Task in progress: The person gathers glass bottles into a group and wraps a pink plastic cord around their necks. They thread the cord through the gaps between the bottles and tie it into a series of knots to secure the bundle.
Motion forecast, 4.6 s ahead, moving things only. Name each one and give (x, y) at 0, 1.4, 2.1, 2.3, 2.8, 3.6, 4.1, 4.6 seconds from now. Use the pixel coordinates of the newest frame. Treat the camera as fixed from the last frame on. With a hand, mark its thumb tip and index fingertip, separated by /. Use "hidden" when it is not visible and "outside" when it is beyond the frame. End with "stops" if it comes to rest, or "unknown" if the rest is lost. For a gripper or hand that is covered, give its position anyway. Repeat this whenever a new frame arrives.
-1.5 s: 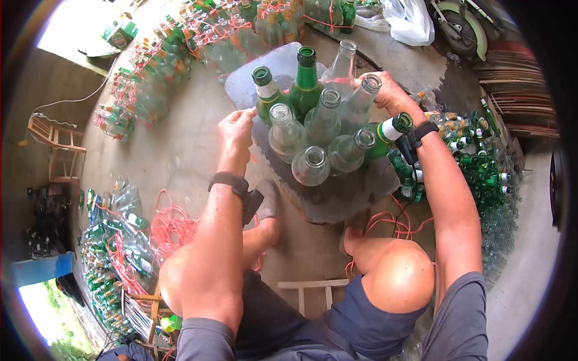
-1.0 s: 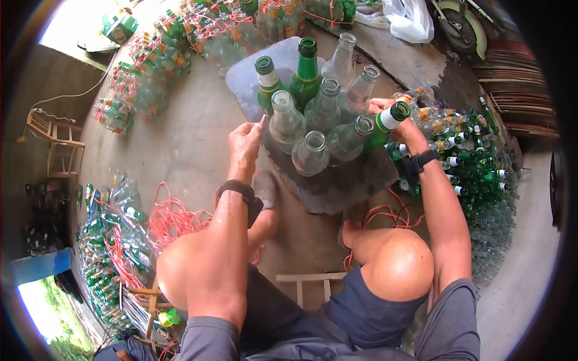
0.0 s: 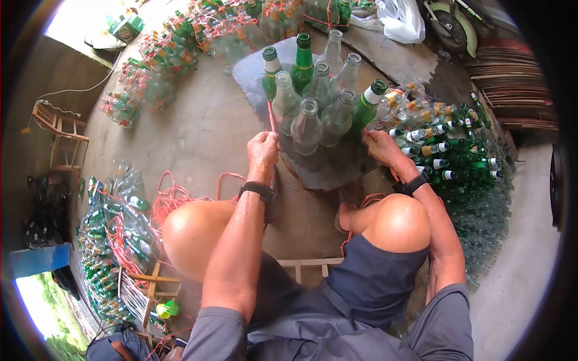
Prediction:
pink plastic cord: (271, 117) (280, 128) (285, 136) (288, 140) (306, 160) (311, 161) stops
left hand: (275, 133)/(278, 135) (287, 146)/(290, 147) (300, 151)/(302, 153) (301, 152)/(303, 153) (304, 154)/(307, 155) stops
right hand: (363, 139)/(364, 144) (358, 147)/(363, 151) (321, 165)/(323, 178) (310, 172)/(313, 176) (287, 181)/(291, 183) (319, 175)/(323, 180) (359, 127)/(362, 124) (357, 131)/(358, 133)

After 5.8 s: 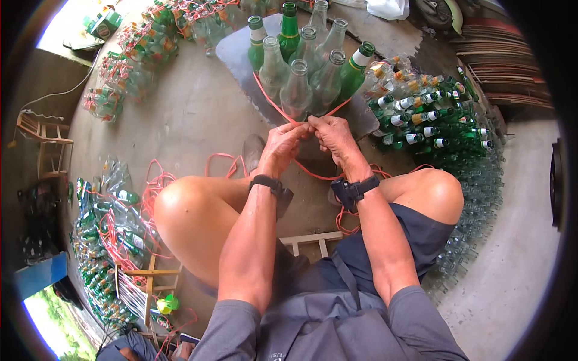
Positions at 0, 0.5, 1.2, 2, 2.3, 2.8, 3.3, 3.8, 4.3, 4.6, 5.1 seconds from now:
left hand: (306, 127)/(309, 129) (305, 124)/(305, 134) (294, 123)/(289, 135) (286, 124)/(283, 123) (283, 116)/(278, 114) (282, 116)/(280, 117) (280, 114)/(277, 118) (277, 111)/(275, 114) (277, 115)/(276, 121) (287, 125)/(285, 132) (286, 127)/(285, 131)
right hand: (310, 116)/(309, 131) (312, 122)/(311, 126) (298, 127)/(294, 126) (298, 127)/(301, 128) (305, 124)/(307, 128) (300, 129)/(302, 137) (288, 130)/(289, 137) (303, 128)/(305, 134) (289, 134)/(289, 145) (279, 131)/(277, 139) (288, 121)/(287, 124)

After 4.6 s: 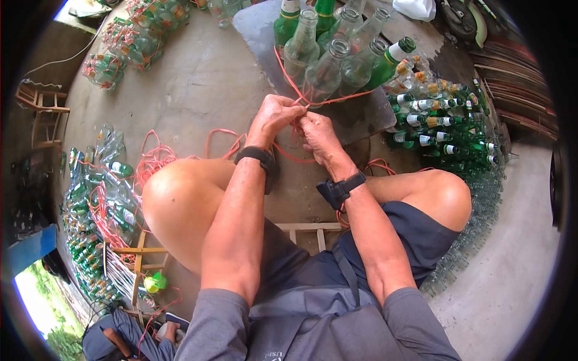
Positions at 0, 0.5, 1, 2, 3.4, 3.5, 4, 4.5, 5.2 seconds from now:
left hand: (305, 107)/(301, 114) (303, 110)/(300, 114) (297, 107)/(300, 120) (299, 105)/(297, 102) stops
right hand: (295, 113)/(292, 121) (306, 103)/(304, 107) (304, 102)/(303, 104) (305, 101)/(303, 101) (305, 107)/(303, 109) (307, 107)/(304, 107) (308, 106)/(304, 101) (309, 105)/(304, 104) (313, 101)/(314, 107)

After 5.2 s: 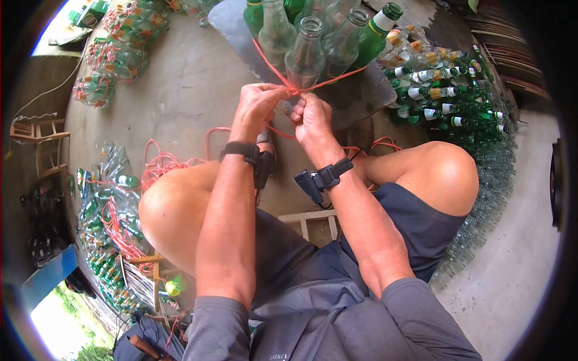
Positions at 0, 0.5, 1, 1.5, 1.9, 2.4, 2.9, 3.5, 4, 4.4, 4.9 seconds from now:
left hand: (287, 93)/(289, 92) (289, 92)/(288, 90) (290, 89)/(288, 88) (285, 88)/(283, 88) (286, 94)/(281, 90) (256, 28)/(242, 15) (288, 22)/(270, 18) (280, 24)/(267, 16) (277, 24)/(269, 13) (273, 27)/(265, 19) (273, 28)/(266, 18)
right hand: (302, 87)/(303, 93) (302, 89)/(302, 94) (302, 86)/(298, 97) (306, 84)/(300, 95) (313, 95)/(310, 99) outside outside outside outside outside (347, 3)/outside

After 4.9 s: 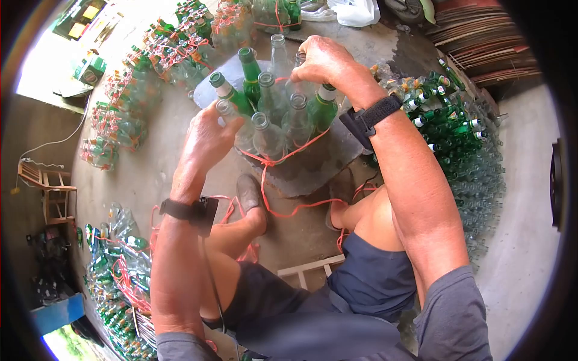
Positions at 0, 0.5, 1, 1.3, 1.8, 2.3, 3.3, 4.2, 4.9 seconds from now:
left hand: (239, 119)/(233, 108) (235, 122)/(231, 115) (235, 126)/(229, 116) (234, 123)/(229, 115) (233, 124)/(228, 115) (233, 125)/(228, 119) (234, 126)/(230, 118) (236, 124)/(232, 113) (247, 95)/(247, 75)
right hand: (296, 79)/(308, 63) (298, 76)/(312, 61) (304, 74)/(316, 59) (303, 73)/(315, 58) (308, 75)/(317, 59) (313, 71)/(320, 56) (260, 80)/(281, 68) (248, 94)/(264, 82) (260, 99)/(254, 88)

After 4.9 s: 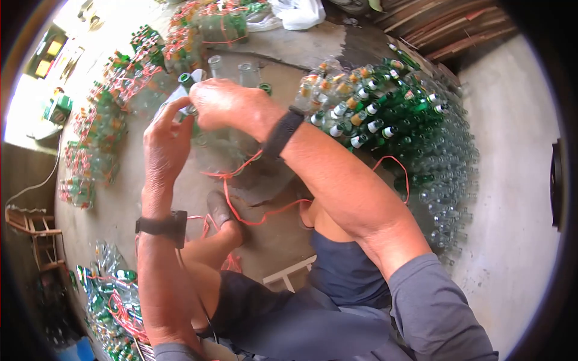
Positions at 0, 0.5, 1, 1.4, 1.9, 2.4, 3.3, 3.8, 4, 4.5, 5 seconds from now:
bundle of clear and green glass bottles: (226, 134) (235, 122) (231, 124) (234, 124) (226, 125) (226, 122) (224, 132) stops
green glass bottle with white label: (348, 147) (348, 147) (348, 147) (347, 146) (349, 154) (306, 66) (160, 106) (168, 101) (168, 99) (192, 91) (202, 90)
left hand: (190, 117)/(188, 99) (197, 108)/(192, 99) (201, 108)/(196, 92) (201, 108)/(198, 93) (206, 109)/(202, 94) (208, 108)/(202, 95) (204, 108)/(201, 98) (204, 111)/(200, 103) stops
right hand: (204, 119)/(199, 109) (269, 66)/(261, 58) (355, 121)/(358, 111) (353, 144)/(361, 137) (368, 140)/(377, 138) (412, 11)/(414, 19) (196, 43)/(210, 33) (188, 54)/(209, 30) (185, 57)/(206, 34) (205, 57)/(209, 41) (212, 66)/(223, 59)

